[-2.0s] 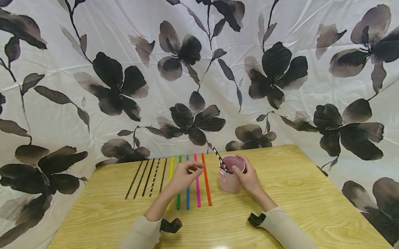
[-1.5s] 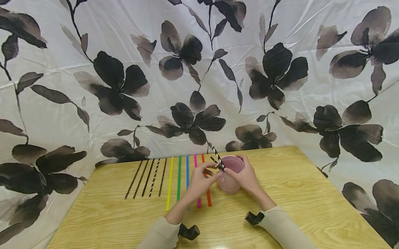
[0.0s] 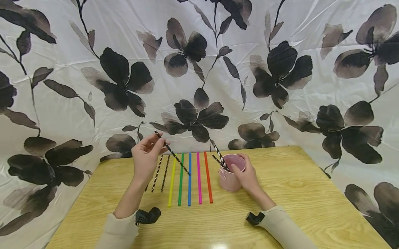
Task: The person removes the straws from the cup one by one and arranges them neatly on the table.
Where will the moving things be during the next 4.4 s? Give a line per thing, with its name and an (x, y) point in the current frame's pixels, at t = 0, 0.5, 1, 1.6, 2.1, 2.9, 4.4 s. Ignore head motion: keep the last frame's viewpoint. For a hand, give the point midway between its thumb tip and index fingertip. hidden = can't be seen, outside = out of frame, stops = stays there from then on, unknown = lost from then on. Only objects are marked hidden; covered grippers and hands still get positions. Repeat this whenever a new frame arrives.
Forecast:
black straw with gold motifs: (173, 153) (151, 174) (143, 198) (149, 219) (152, 225) (154, 225) (155, 223)
left hand: (160, 137) (142, 150) (143, 169) (151, 189) (154, 198) (156, 202) (155, 195)

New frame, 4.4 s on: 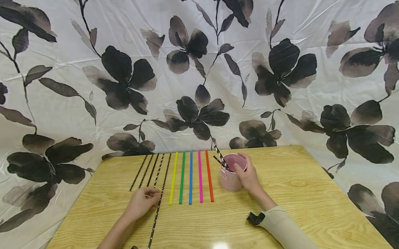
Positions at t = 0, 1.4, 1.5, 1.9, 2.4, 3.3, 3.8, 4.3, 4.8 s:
black straw with fine gold pattern: hidden hidden hidden hidden hidden (189, 164) (166, 181) (152, 201) (145, 213)
left hand: (156, 192) (215, 170) (218, 170) (223, 168) (213, 161) (173, 145) (160, 156) (153, 175) (149, 186)

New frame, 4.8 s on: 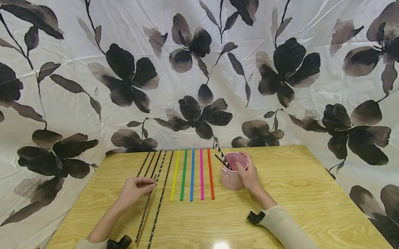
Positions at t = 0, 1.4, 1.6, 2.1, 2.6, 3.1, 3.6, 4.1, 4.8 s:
black straw with fine gold pattern: (146, 209) (142, 222) (142, 221) (140, 221) (142, 220) (144, 220) (145, 219) stops
left hand: (150, 182) (148, 198) (148, 197) (148, 197) (149, 196) (150, 195) (150, 195) (149, 191) (191, 166)

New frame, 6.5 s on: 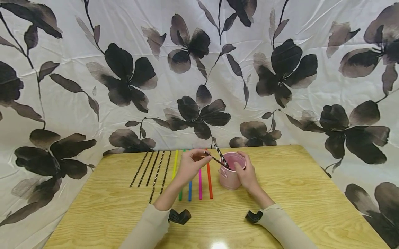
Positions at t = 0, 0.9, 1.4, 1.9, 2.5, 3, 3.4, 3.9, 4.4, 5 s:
black straw with pale spots: (216, 160) (193, 154) (164, 166) (139, 188) (132, 210) (133, 215) stops
left hand: (204, 155) (180, 147) (159, 149) (141, 162) (139, 181) (140, 188) (141, 192) stops

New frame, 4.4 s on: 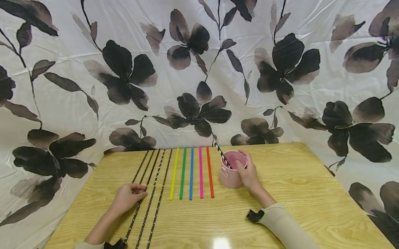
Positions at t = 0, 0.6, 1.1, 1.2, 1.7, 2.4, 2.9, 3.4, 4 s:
left hand: (142, 190) (142, 190) (142, 190) (142, 189) (144, 174) (191, 153) (208, 153) (214, 152) (212, 147)

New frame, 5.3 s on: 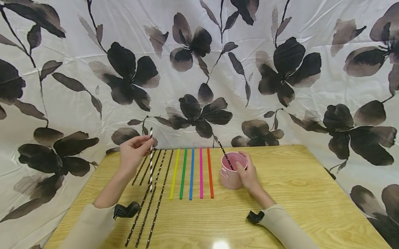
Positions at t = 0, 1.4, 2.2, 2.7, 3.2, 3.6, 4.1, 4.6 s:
black and white striped straw: (152, 160) (122, 209) (122, 217) stops
left hand: (148, 138) (129, 182) (132, 192) (133, 192) (133, 192) (133, 192) (133, 192) (132, 189)

